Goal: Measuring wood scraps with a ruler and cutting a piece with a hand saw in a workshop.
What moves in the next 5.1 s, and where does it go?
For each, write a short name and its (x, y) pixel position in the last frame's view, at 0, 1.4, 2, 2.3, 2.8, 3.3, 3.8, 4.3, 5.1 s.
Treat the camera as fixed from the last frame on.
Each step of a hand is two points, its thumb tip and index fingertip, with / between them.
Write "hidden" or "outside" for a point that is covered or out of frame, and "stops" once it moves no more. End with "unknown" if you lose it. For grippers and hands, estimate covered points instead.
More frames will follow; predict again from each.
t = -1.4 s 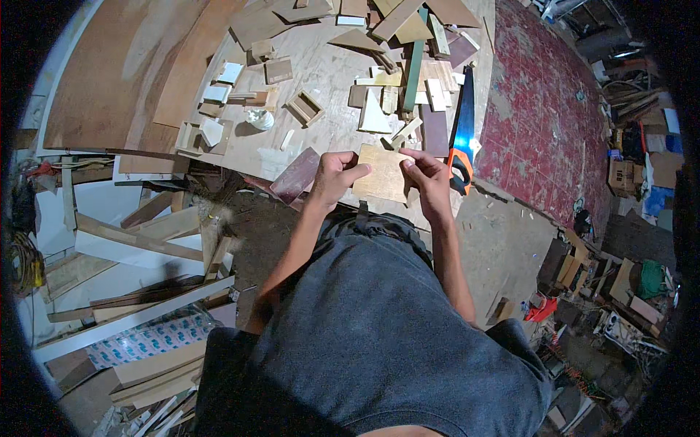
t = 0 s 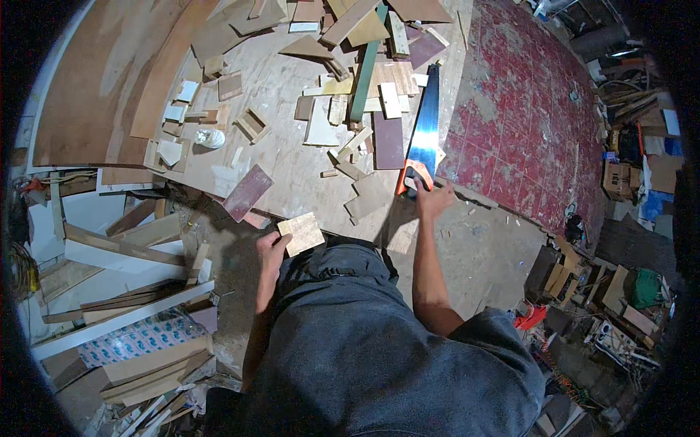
square plywood piece with edge strip: (301, 233) (304, 215) (305, 204) (323, 185) (319, 185) (319, 187) (320, 191) (320, 193) (318, 202)
pale yellow wood panel with small knob: (440, 156) (440, 157) (463, 156) (406, 175) (385, 178) (379, 182) (383, 188) (389, 192) (365, 203)
left hand: (293, 234)/(292, 236) (295, 217)/(296, 217) (292, 205)/(293, 200) (302, 185)/(308, 177) (301, 185)/(305, 178) (302, 187)/(307, 182) (304, 192)/(307, 187) (301, 195)/(308, 187) (318, 203)/(322, 198)
right hand: (420, 183)/(443, 185) (447, 163)/(448, 170) (480, 151)/(479, 153) (425, 152)/(424, 152) (409, 150)/(411, 150) (406, 152)/(410, 151) (413, 160)/(420, 158) (421, 164)/(429, 162) (399, 173)/(412, 169)

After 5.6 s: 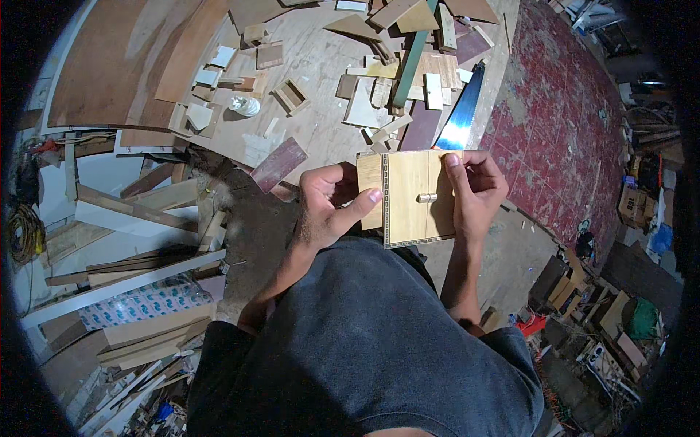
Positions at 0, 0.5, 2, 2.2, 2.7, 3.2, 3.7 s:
square plywood piece with edge strip: (371, 188) (357, 191) (359, 182) (306, 170) (287, 192) (295, 189) (298, 180)
pale yellow wood panel with small knob: (423, 198) (419, 204) (442, 182) (463, 142) (441, 137) stops
flat brown wood strip: (383, 154) (383, 154) (383, 154) (383, 154) (383, 154) (391, 147) (397, 136)
left hand: (376, 189)/(376, 182) (366, 194)/(374, 175) (342, 187)/(344, 164) (287, 180)/(286, 160) (270, 197)/(270, 185) (275, 197)/(278, 180) (281, 186)/(284, 171)
right hand: (450, 155)/(455, 158) (451, 160)/(459, 165) (485, 150)/(484, 153) (490, 143)/(486, 142) (405, 161)/(421, 157) (388, 165)/(398, 158) (393, 147)/(396, 150)

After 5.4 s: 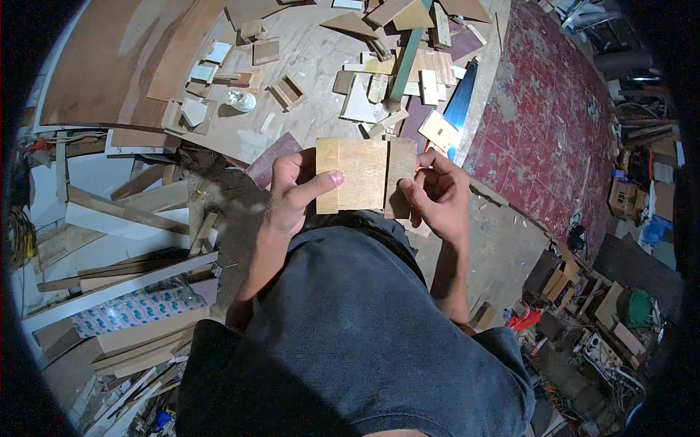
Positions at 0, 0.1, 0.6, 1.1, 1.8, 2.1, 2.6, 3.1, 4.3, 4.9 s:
square plywood piece with edge strip: (351, 175) (354, 177) (357, 178) (357, 179) (352, 177) (348, 179) (336, 185) (346, 194) (355, 172) (347, 168)
flat brown wood strip: (400, 177) (404, 178) (408, 175) (406, 178) (397, 175) (395, 176) (390, 177) (402, 179) (394, 164) (415, 155)
left hand: (338, 175)/(346, 158) (341, 175)/(348, 159) (344, 176)/(350, 161) (346, 178)/(351, 160) (341, 179)/(346, 160) (339, 181)/(345, 163) (328, 191)/(332, 168) (345, 206)/(341, 182) (339, 168)/(351, 160) (338, 171)/(335, 157)
right hand: (403, 180)/(408, 169) (406, 181)/(411, 172) (410, 175)/(417, 171) (407, 180)/(418, 176) (400, 182)/(411, 140) (397, 181)/(410, 138) (394, 183)/(410, 158) (409, 186)/(421, 167) (403, 161)/(408, 147) (422, 156)/(425, 146)

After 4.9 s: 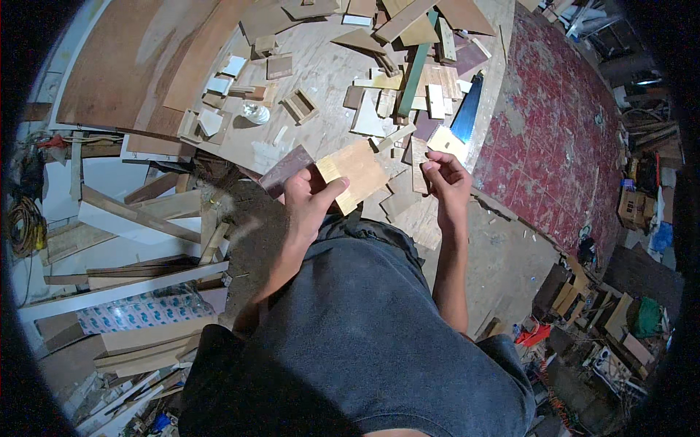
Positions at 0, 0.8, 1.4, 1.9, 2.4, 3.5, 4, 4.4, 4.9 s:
square plywood piece with edge strip: (352, 175) (333, 178) (343, 171) (346, 159) stops
small pale wood block: hidden (396, 152) (396, 152) (396, 152) (396, 152) (410, 143) (376, 186) (367, 187) (354, 180)
left hand: (345, 179)/(342, 166) (328, 179)/(325, 178) (342, 168)/(339, 165) (343, 161)/(323, 139) (342, 175)/(324, 155) (328, 202)/(323, 196) (371, 195)/(374, 184) (370, 194)/(368, 194) (352, 184)/(352, 179)
right hand: (426, 166)/(429, 156) (394, 198)/(398, 194) (395, 207)/(399, 208) (410, 178)/(417, 164) (406, 179)/(413, 180) (409, 146)/(408, 149) (388, 182)/(383, 195) (372, 184)/(376, 198) (367, 188)/(368, 193)

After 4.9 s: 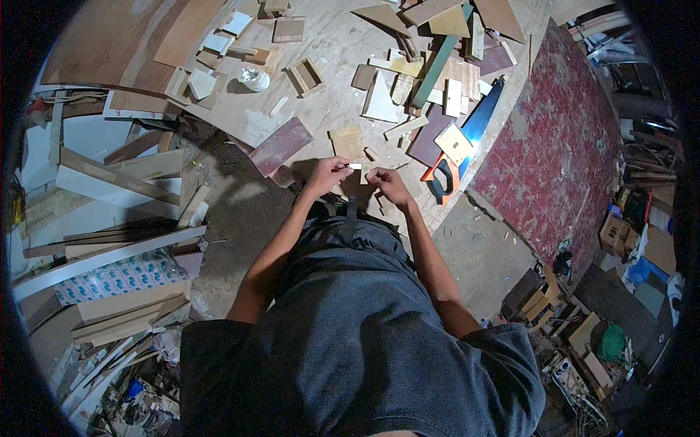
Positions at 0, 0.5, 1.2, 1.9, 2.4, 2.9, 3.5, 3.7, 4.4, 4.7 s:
small pale wood block: (354, 166) (350, 154) (345, 158) (343, 159) (342, 159) hidden hidden hidden hidden hidden
short tan wood stick: (371, 154) (371, 154) (351, 146) (346, 146) (346, 148) (372, 150) stops
left hand: (351, 171)/(352, 164) (346, 160)/(345, 150) (346, 165)/(339, 152) (344, 168)/(336, 153) (342, 168)/(337, 150) (342, 166)/(339, 153) (339, 166)/(336, 153) (341, 166)/(337, 153) (340, 167)/(337, 154) (336, 170)/(334, 165)
right hand: (366, 177)/(366, 182) (357, 164)/(360, 163) (364, 151)/(360, 140) (367, 150)/(357, 139) (363, 148)/(354, 140) (398, 150)/(404, 154) (398, 163)/(406, 168) (377, 157)/(386, 154) (374, 197)/(374, 183) (373, 189)/(375, 178)

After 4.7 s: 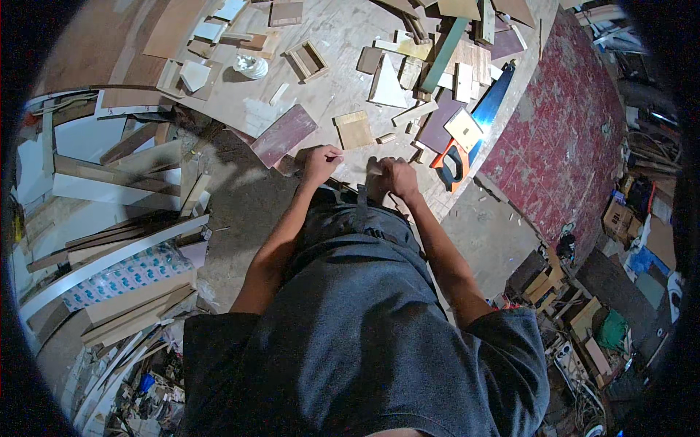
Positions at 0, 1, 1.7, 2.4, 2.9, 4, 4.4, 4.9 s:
flat brown wood strip: (375, 172) (366, 116) (368, 124) (385, 111) (378, 107) (365, 121) stops
left hand: (341, 157)/(339, 151) (349, 149)/(348, 145) (335, 122)/(329, 119) stops
right hand: (380, 176)/(382, 164) (374, 117)/(379, 116) (377, 126)/(383, 131) (373, 120)/(383, 119) (367, 117)/(376, 114) (365, 131)/(371, 109) (365, 134)/(367, 113) (367, 129)/(371, 120)

